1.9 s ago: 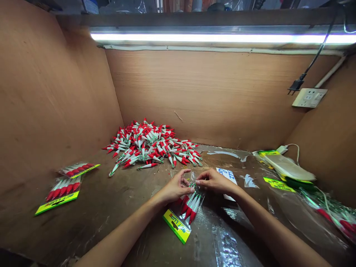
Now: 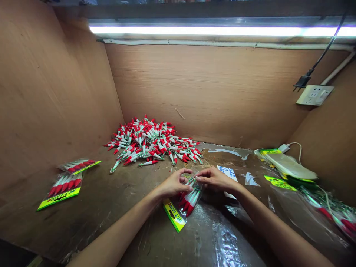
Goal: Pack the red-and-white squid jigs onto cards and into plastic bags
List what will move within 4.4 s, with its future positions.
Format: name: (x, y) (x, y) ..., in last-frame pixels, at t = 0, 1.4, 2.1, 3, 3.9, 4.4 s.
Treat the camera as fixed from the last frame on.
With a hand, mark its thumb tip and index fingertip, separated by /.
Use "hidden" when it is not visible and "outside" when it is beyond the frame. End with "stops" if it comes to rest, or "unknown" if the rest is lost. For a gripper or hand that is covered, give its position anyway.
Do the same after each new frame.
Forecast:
plastic bag of squid jigs with yellow header: (184, 202) (190, 194) (188, 182) (189, 183) (190, 183) (191, 188)
left hand: (195, 190)/(194, 173) (197, 184)/(195, 182) (194, 178)/(190, 175) (192, 172)/(192, 175) (193, 174)/(189, 176) (195, 178)/(190, 178)
right hand: (197, 179)/(194, 182) (200, 167)/(199, 168) (196, 170)/(194, 162) (196, 171)/(199, 175) (202, 165)/(202, 157) (200, 168)/(196, 167)

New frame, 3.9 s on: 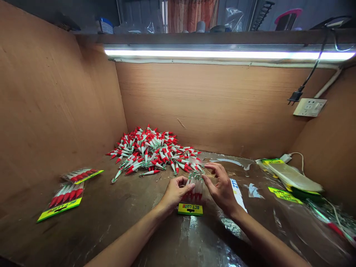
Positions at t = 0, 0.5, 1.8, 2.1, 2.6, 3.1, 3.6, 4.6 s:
plastic bag of squid jigs with yellow header: (192, 194) (194, 200) (195, 210) (190, 207) (191, 206) (192, 205) (194, 210) (193, 202)
left hand: (196, 185)/(192, 186) (198, 189)/(193, 189) (200, 195)/(196, 193) (197, 194)/(195, 194) (199, 192)/(194, 192) (198, 189)/(191, 192) (200, 201)/(199, 195) (202, 196)/(198, 193)
right hand: (205, 176)/(204, 167) (202, 178)/(199, 177) (202, 180)/(197, 180) (200, 181)/(196, 181) (201, 180)/(198, 182) (201, 180)/(198, 181) (200, 182)/(197, 184) (200, 179)/(199, 185)

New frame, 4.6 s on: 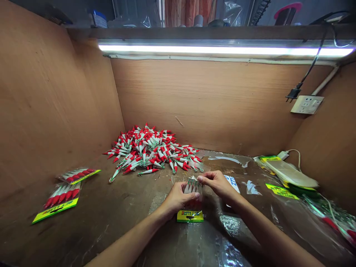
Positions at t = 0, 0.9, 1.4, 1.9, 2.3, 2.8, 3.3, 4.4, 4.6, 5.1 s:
plastic bag of squid jigs with yellow header: (191, 200) (192, 209) (196, 222) (195, 225) (200, 214) (205, 227) (205, 241) (199, 241) (197, 241) (198, 244)
thin clear adhesive backing strip: hidden hidden hidden (199, 182) (238, 166) hidden hidden hidden hidden hidden
left hand: (201, 194)/(196, 192) (191, 178)/(195, 183) (196, 191)/(199, 198) (201, 188)/(205, 193) (194, 181)/(198, 179) (202, 188)/(205, 184) (203, 202)/(201, 201) (202, 222)/(198, 215) (199, 222)/(195, 219) (197, 216)/(197, 202)
right hand: (198, 178)/(197, 183) (198, 177)/(197, 180) (198, 185)/(196, 187) (201, 178)/(198, 181) (235, 154)/(233, 160) (211, 198)/(208, 198) (210, 206)/(210, 209) (215, 213)/(210, 219) (215, 217)/(209, 221) (211, 214)/(209, 212)

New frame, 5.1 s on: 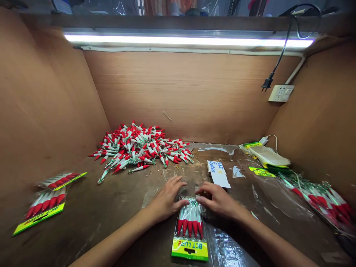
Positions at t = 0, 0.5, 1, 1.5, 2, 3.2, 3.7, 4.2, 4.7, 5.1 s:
plastic bag of squid jigs with yellow header: (190, 228) (197, 214) (197, 208) (81, 168) (82, 174) stops
folded white card with blue lettering: (219, 174) (219, 174) (219, 174) (215, 173) (176, 206) (176, 201) (174, 196) (171, 185) (172, 189) (171, 192)
red-and-white squid jig: hidden hidden hidden hidden hidden hidden (164, 151) (191, 184) (180, 194) (182, 200)
left hand: (187, 203)/(187, 191) (188, 188)/(188, 187) (186, 186)/(190, 181) (78, 160)/(58, 153) (173, 203)/(170, 169) (179, 217)/(181, 185) (176, 216)/(178, 181) (169, 202)/(170, 172) (171, 207)/(174, 175) (173, 210)/(175, 177)
right hand: (199, 199)/(198, 198) (202, 187)/(198, 185) (203, 183)/(197, 181) (218, 186)/(212, 172) (194, 177)/(193, 174) (166, 147)/(168, 152) (157, 149)/(158, 153) (194, 180)/(194, 181) (176, 182)/(177, 184) (156, 152)/(158, 152)

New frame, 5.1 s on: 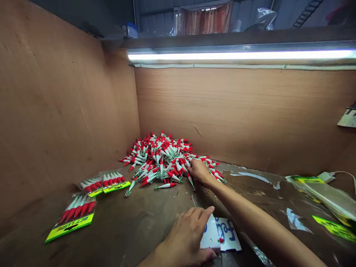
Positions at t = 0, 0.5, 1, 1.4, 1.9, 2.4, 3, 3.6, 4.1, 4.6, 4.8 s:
folded white card with blue lettering: (217, 234) (219, 241) (219, 238) (219, 239) (220, 237) (220, 238) (218, 238) (221, 233) stops
red-and-white squid jig: (190, 168) (209, 169) (225, 232) (226, 239) stops
red-and-white squid jig: hidden hidden hidden hidden (202, 157) (213, 161) (227, 167) (225, 219) (226, 232) stops
red-and-white squid jig: hidden hidden hidden hidden hidden hidden hidden hidden (218, 161) (206, 158) (206, 158)
left hand: (216, 261)/(216, 209) outside/(215, 212) (215, 266)/(213, 212) outside/(214, 210) (220, 259)/(212, 205) (219, 258)/(212, 206) outside/(212, 209) (209, 248)/(215, 204) (218, 247)/(217, 204) (218, 239)/(215, 201) (218, 241)/(214, 202)
right hand: (187, 167)/(188, 167) (213, 179)/(206, 176) (229, 236)/(228, 236) (224, 201)/(219, 201) (206, 161)/(206, 159) unknown

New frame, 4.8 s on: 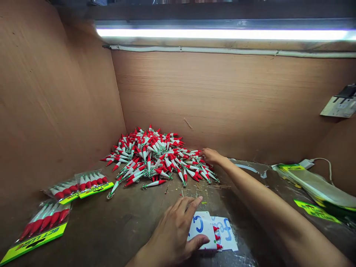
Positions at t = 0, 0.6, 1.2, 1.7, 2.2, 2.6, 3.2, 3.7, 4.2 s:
folded white card with blue lettering: (209, 232) (210, 234) (212, 234) (209, 230) (211, 230) (211, 229) (208, 239) stops
red-and-white squid jig: (197, 153) (225, 159) (227, 217) (217, 221) (218, 221) (218, 221) hidden hidden hidden
red-and-white squid jig: hidden hidden (258, 168) (258, 168) (248, 161) (236, 161) (220, 222) (207, 198) (213, 207)
left hand: (208, 242)/(205, 200) (205, 243)/(204, 199) (199, 254)/(207, 210) (199, 250)/(206, 208) (196, 248)/(205, 206) (202, 237)/(202, 199) (210, 220)/(211, 214) (192, 202)/(192, 199) (200, 208)/(200, 212)
right hand: (205, 159)/(201, 158) (223, 163)/(217, 160) (238, 220)/(234, 222) (216, 223)/(212, 223) (244, 160)/(245, 157) (234, 165)/(234, 158) (216, 214)/(212, 208) (205, 211)/(198, 207) (207, 209)/(199, 209)

